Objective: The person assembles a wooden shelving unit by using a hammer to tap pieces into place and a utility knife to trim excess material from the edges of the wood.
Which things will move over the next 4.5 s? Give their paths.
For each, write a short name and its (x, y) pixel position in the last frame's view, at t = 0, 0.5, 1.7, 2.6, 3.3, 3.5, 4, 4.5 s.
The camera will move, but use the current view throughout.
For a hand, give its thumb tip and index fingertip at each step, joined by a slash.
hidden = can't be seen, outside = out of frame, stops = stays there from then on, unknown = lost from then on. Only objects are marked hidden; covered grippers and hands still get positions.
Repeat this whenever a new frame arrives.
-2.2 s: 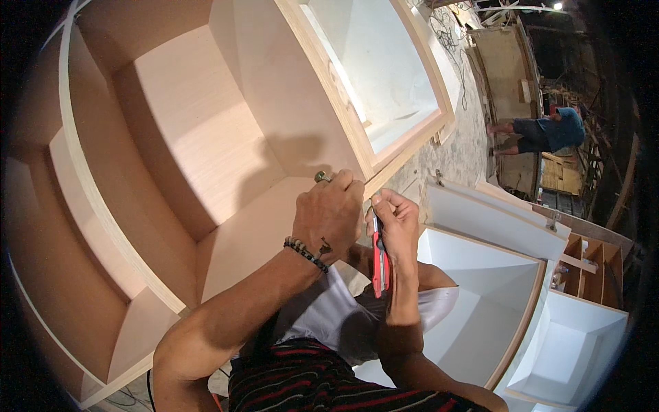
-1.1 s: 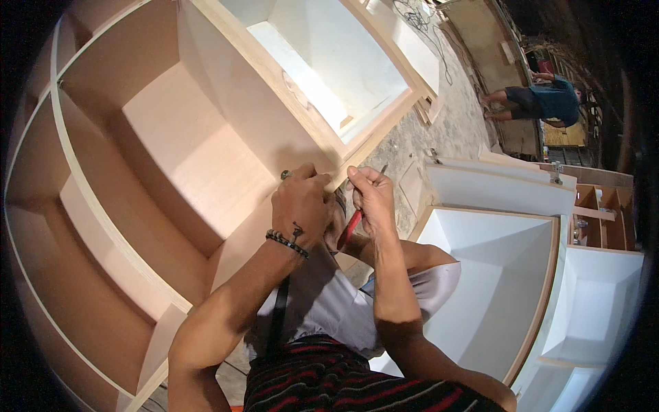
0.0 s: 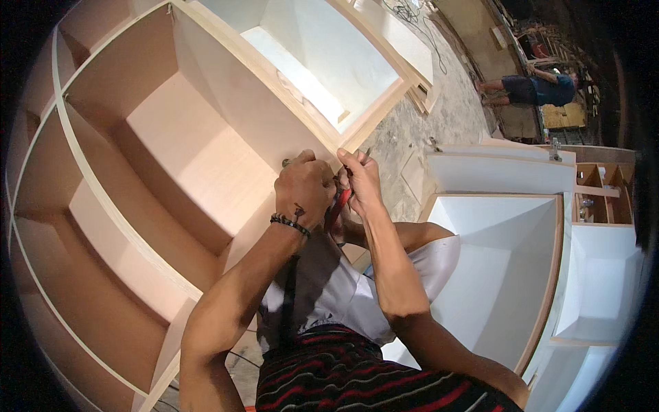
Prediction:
red utility knife: (344, 196) (347, 192) (354, 158) (328, 222) hidden hidden hidden (264, 325)
left hand: (328, 178)/(326, 178) (326, 178)/(320, 163) (293, 207)/(291, 188) (256, 257)/(255, 243) (214, 322)/(193, 310) (210, 320)/(198, 311) stops
right hand: (342, 149)/(343, 160) (368, 139)/(351, 152) (362, 110)/(365, 124) (316, 167)/(325, 178) (260, 272)/(253, 256) (266, 261)/(247, 251) (264, 271)/(248, 253) (225, 305)/(226, 306)

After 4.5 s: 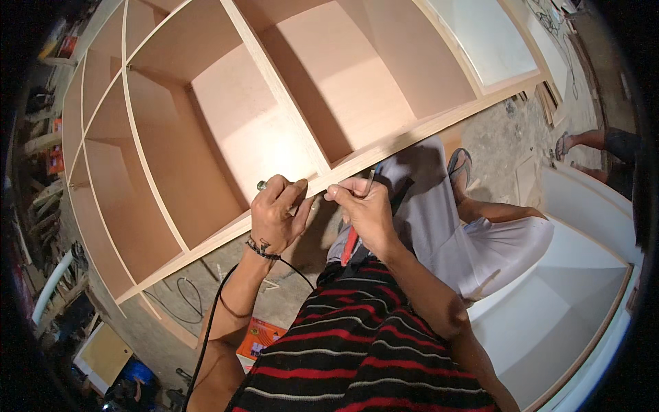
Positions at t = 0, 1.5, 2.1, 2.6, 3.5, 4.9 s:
red utility knife: (357, 225) (380, 237) (400, 193) (362, 183) (358, 182) (393, 195)
left hand: (306, 199)/(305, 183) (311, 196)/(307, 181) (311, 195)/(306, 182) (309, 195)/(304, 183) (310, 195)/(304, 183) (325, 176)/(316, 186)
right hand: (332, 189)/(330, 192) (356, 209)/(366, 191) (376, 201)/(377, 199) (334, 188)/(333, 192) (334, 188)/(334, 196) (366, 195)/(368, 206)

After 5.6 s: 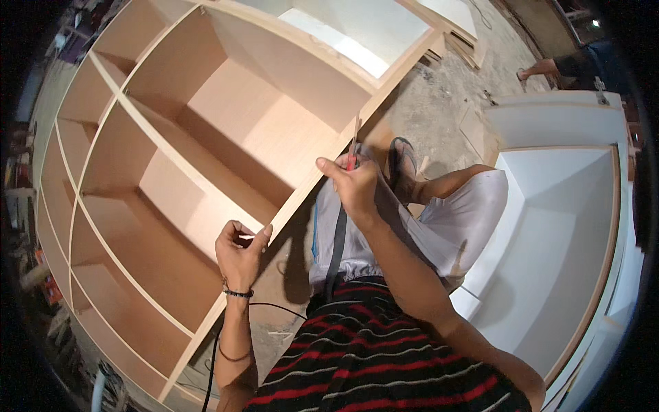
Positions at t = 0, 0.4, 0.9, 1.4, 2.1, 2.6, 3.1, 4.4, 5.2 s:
red utility knife: (352, 161) (399, 113) (429, 93) (501, 195) (492, 226) (356, 226) (247, 320) (206, 381) (227, 387)
short pale wood strip offcut: (187, 393) (187, 393) (187, 393) (187, 393) (187, 393) (187, 393) (187, 393) (190, 395) (203, 395)
left hand: (268, 228)/(252, 239) (267, 228)/(252, 244) (264, 227)/(246, 243) (124, 243)/(128, 253) outside outside (183, 392)/(170, 387) (182, 382)/(175, 379) (185, 374)/(181, 371)
right hand: (321, 163)/(333, 176) (378, 96)/(385, 105) (417, 75)/(414, 91) (486, 198)/(488, 207) (491, 229)/(492, 230) (349, 257)/(365, 251) (231, 312)/(242, 319) (196, 377)/(202, 379) (220, 386)/(224, 384)

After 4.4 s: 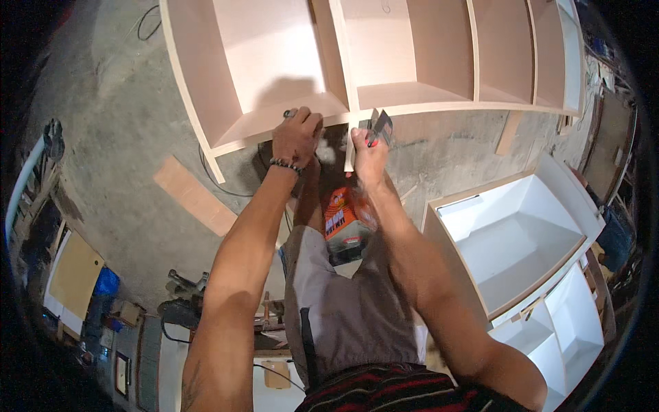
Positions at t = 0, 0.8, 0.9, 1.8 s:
red utility knife: (368, 142) (412, 161) (413, 160) (383, 131)
short pale wood strip offcut: (350, 149) (390, 156) (405, 151) hidden
left hand: (320, 129)/(317, 118) (344, 119)/(344, 112) (343, 120)/(343, 113) (317, 127)/(299, 111)
right hand: (353, 132)/(351, 139) (395, 156)/(393, 157) (401, 152)/(402, 149) (374, 104)/(371, 116)

